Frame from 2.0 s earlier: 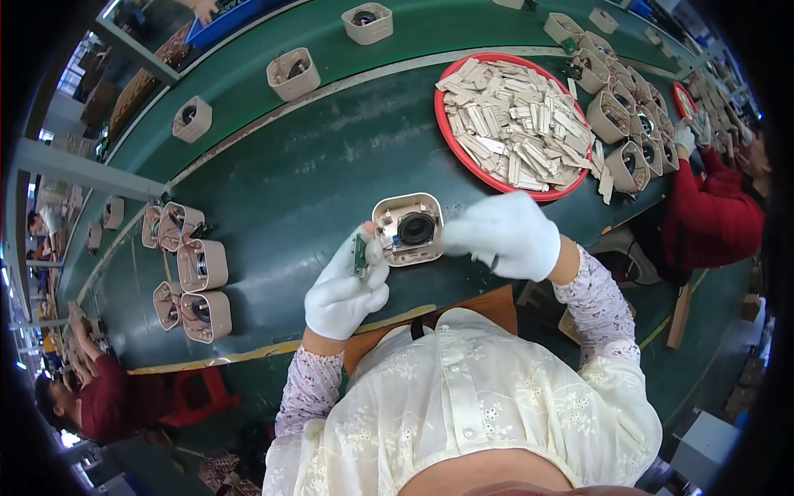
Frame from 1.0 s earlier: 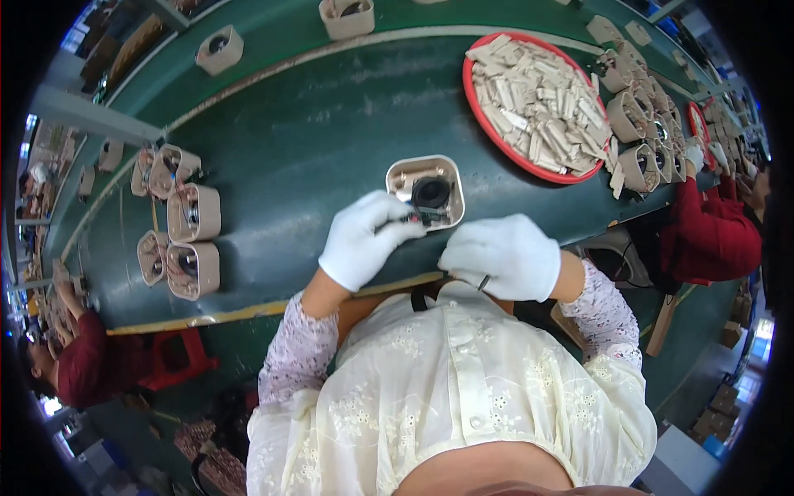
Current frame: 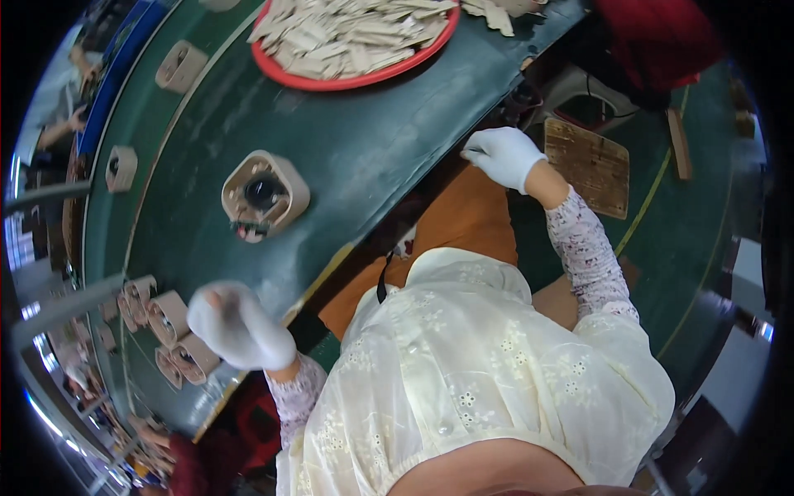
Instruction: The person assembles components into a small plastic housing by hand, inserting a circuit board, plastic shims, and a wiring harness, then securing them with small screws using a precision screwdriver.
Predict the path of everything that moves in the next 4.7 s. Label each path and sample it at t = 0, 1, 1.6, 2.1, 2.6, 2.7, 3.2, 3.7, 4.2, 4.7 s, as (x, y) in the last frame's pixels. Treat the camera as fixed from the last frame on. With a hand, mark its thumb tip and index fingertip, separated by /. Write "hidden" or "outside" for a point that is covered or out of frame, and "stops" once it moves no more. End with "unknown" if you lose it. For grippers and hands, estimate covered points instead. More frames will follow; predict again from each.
translucent plastic sheet: hidden hidden hidden hidden (521, 149) (481, 117) (251, 44) (208, 174) (231, 234) (219, 263)
thin metal hand tool: hidden hidden hidden (532, 150) (540, 174) (527, 157) (433, 128) (315, 111) (336, 217) (301, 179)
small green circuit board: (249, 229) (249, 229) (249, 229) (249, 229) (249, 229) (249, 229) (249, 229) (249, 229) (220, 229) (274, 227)
left hand: (251, 287)/(226, 274) (389, 234)/(398, 230) (376, 188)/(375, 197) (457, 170)/(456, 169) (419, 244)/(415, 246) (422, 270)/(410, 276) (423, 230)/(427, 233) (278, 334)/(256, 316) (244, 232)/(242, 219) (300, 238)/(276, 237)
right hand: (472, 157)/(471, 154) (499, 159)/(493, 156) (515, 144)/(515, 154) (524, 143)/(525, 137) (512, 163)/(511, 160) (493, 149)/(489, 145) (355, 48)/(331, 46) (295, 126)/(282, 122) (320, 203)/(296, 204) (292, 211)/(279, 186)

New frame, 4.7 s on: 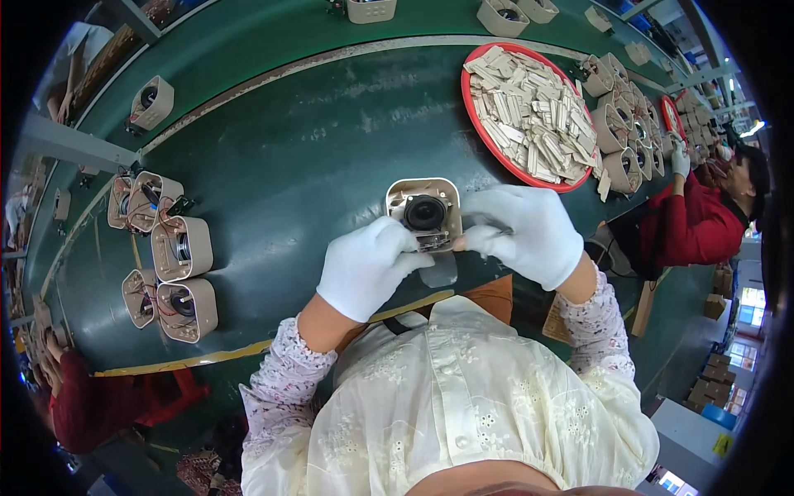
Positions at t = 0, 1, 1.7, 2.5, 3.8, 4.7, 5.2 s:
beige speaker housing: (423, 215) (424, 225) (414, 220) (412, 216) (411, 226) (410, 230) (404, 230)
thin metal hand tool: (494, 228) hidden (520, 215) (527, 131) hidden hidden (444, 255)
beige plastic strip: hidden hidden hidden hidden hidden (468, 229) (427, 263)
left hand: (421, 260)/(404, 246) (417, 274)/(410, 212) (408, 275)/(420, 253) (409, 273)/(417, 222) (415, 278)/(416, 226) (417, 289)/(415, 221) (418, 283)/(419, 228)
right hand: (466, 244)/(463, 215) (443, 260)/(444, 257) (471, 206)/(440, 222) (511, 127)/(506, 123) (492, 110)/(489, 106) (488, 222)/(486, 217) (450, 252)/(435, 245)

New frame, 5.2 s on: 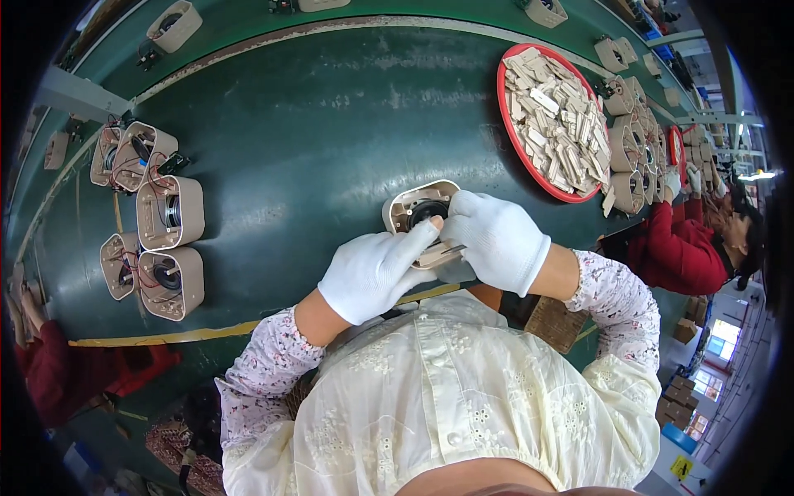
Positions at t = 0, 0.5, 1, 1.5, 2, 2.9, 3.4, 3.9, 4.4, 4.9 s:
beige speaker housing: (424, 219) (433, 217) (494, 62) (561, 32) stops
beige speaker housing: (174, 25) (174, 25) (174, 25) outside (473, 216) (453, 215) (453, 215) (464, 217) (455, 224) (448, 221)
translucent plastic sheet: (459, 259) (459, 259) (483, 220) (498, 188) (435, 157) (504, 267) (500, 280) stops
thin metal hand tool: (455, 248) (484, 233) (518, 214) (523, 195) (465, 185) (517, 294) (506, 266) (489, 275) (480, 281) (525, 241)
small green circuit board: hidden hidden hidden hidden hidden (413, 238) (461, 244) hidden hidden hidden
left hand: (426, 274)/(437, 218) (414, 265)/(429, 251) (429, 112)/(450, 91) (366, 11)/(364, 11) (404, 272)/(443, 261) (400, 230)/(415, 189) (450, 258)/(433, 247) (436, 270)/(459, 254) (444, 268)/(448, 214) (427, 269)/(447, 246)
right hand: (461, 246)/(447, 237) (459, 277)/(445, 246) (493, 217)/(496, 207) (511, 193)/(506, 177) (452, 167)/(449, 150) (513, 270)/(497, 258) (490, 270)/(493, 241) (490, 256)/(486, 250) (478, 263)/(474, 260) (499, 246)/(488, 244)

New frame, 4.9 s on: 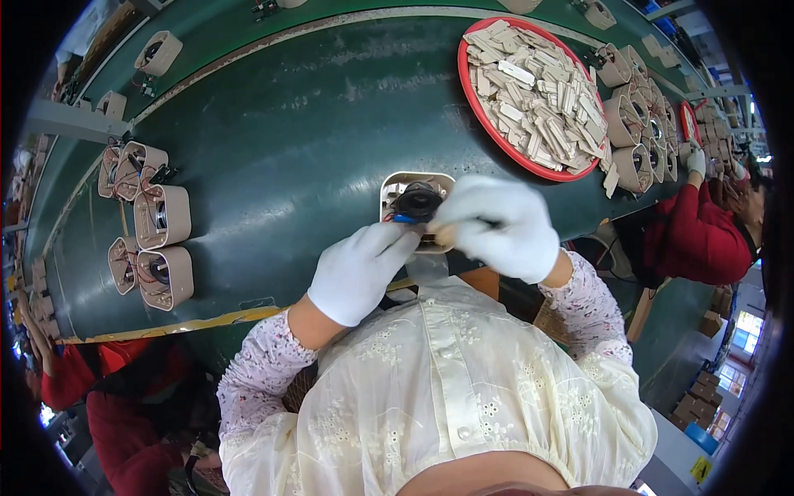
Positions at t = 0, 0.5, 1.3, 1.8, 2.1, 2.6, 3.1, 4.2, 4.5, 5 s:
beige speaker housing: (418, 210) (421, 203) (411, 199) (405, 206) (397, 206) (396, 203) (406, 202) outside stops
beige speaker housing: (210, 6) (210, 6) (210, 6) (210, 6) (210, 6) (210, 6) (210, 6) outside (427, 119) (435, 203)
translucent plastic sheet: (427, 268) (427, 268) (427, 268) (427, 268) (427, 268) (427, 268) hidden (454, 236) (481, 144) (421, 145)
thin metal hand tool: (486, 223) (481, 238) hidden hidden hidden (428, 234) hidden (480, 234) (473, 213) (460, 176)
beige plastic strip: hidden hidden hidden (472, 188) (428, 223) (415, 233) hidden hidden hidden hidden
left hand: (395, 260)/(414, 235) (394, 263)/(410, 241) (410, 261)/(414, 203) (412, 263)/(413, 199) (409, 263)/(405, 197) (404, 257)/(416, 231) (400, 259)/(409, 244) outside (386, 159)/(401, 153) (396, 251)/(410, 225)
right hand: (456, 231)/(442, 228) (431, 227)/(412, 229) (514, 67)/(516, 59) (488, 185)/(487, 174) (451, 218)/(447, 209) (429, 228)/(418, 220) (436, 260)/(420, 245) (463, 230)/(457, 222) (497, 161)/(489, 147) (439, 155)/(438, 138)

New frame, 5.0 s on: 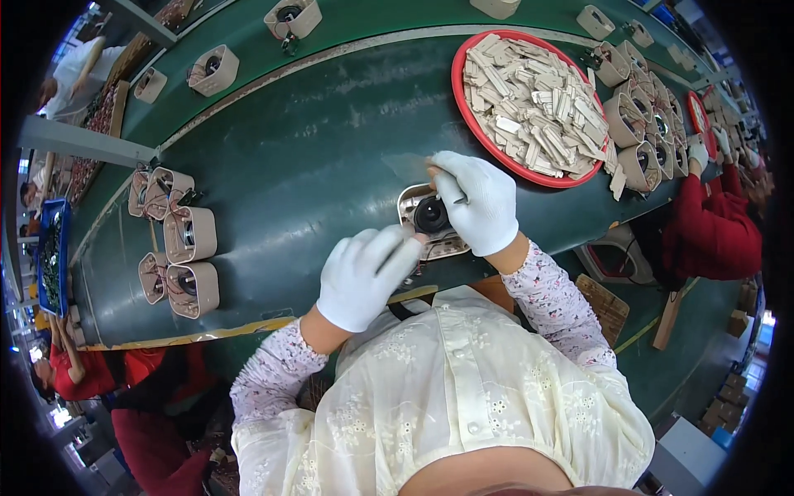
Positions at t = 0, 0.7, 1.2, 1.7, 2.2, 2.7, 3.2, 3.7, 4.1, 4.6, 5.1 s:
beige speaker housing: (432, 219) (434, 225) (434, 225) (445, 227) (434, 235) (426, 228) (425, 223) (431, 224) (428, 218) (413, 222) (411, 224)
translucent plastic sheet: (407, 167) (460, 269) (432, 283) stops
thin metal hand tool: (454, 192) (515, 291) (498, 262) (468, 284) (458, 292) (523, 230) (500, 248) hidden hidden hidden hidden
small green circuit board: hidden (390, 248) (442, 254) hidden hidden hidden hidden hidden (439, 241) (430, 244) hidden
beige plastic strip: hidden hidden hidden hidden hidden hidden hidden hidden (508, 107) (479, 182) (430, 252)
left hand: (402, 267)/(412, 241) (379, 241)/(396, 223) (426, 271)/(413, 261) (414, 275)/(437, 257) (421, 283)/(424, 235) (412, 282)/(429, 261) (416, 285)/(432, 262) (419, 280)/(431, 257) (424, 272)/(435, 218) (422, 277)/(426, 218) (421, 275)/(430, 227)
right hand: (433, 174)/(430, 159) (490, 264)/(471, 251) (459, 282)/(460, 249) (464, 265)/(464, 258) (451, 272)/(451, 268) (469, 233)/(451, 232) (456, 239)/(436, 242) (515, 129)/(515, 122) (500, 105)/(511, 102) (488, 196)/(486, 183) (445, 244)/(435, 237)

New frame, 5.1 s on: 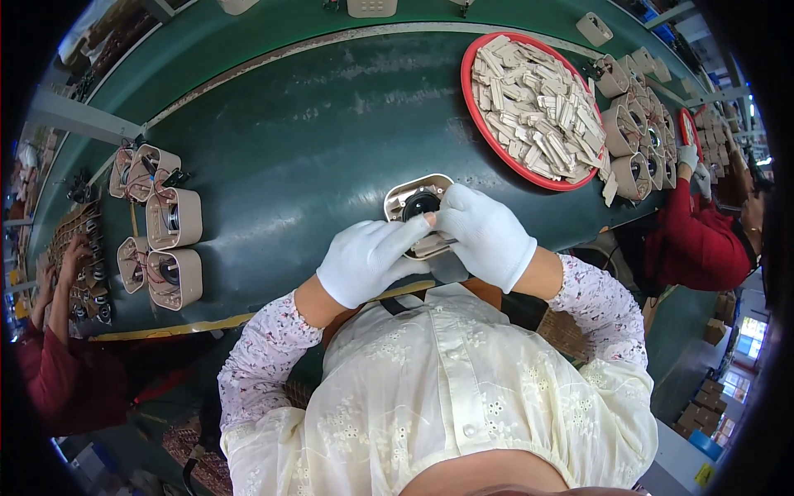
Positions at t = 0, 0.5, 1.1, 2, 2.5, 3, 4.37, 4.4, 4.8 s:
beige speaker housing: (421, 213) (425, 212) (339, 20) outside outside outside outside outside hidden
beige speaker housing: (236, 4) (236, 4) (236, 4) (373, 60) (483, 213) (514, 226) (433, 232) (435, 232) (428, 231)
translucent plastic sheet: (448, 268) (448, 268) (429, 195) (434, 158) (399, 158) (401, 157) (425, 290) stops
thin metal hand tool: hidden hidden (469, 194) (449, 190) (437, 187) (428, 191) (433, 277) (436, 278) (439, 287)
small green circuit board: hidden hidden hidden hidden (375, 275) (375, 237) hidden hidden hidden
left hand: (419, 267)/(434, 219) (418, 264)/(429, 250) (321, 46)/(338, 25) (359, 161)/(360, 145) (367, 244)/(368, 227) (367, 250)/(392, 234) (393, 276)/(411, 261) (393, 278)/(414, 264) (405, 281)/(408, 227)
right hand: (445, 237)/(436, 230) (451, 265)/(438, 235) (443, 194)/(441, 183) (463, 165)/(460, 156) (423, 170)/(423, 157) (421, 169)/(418, 150) (441, 263)/(439, 257) (442, 263)/(440, 258) (439, 271)/(438, 268)

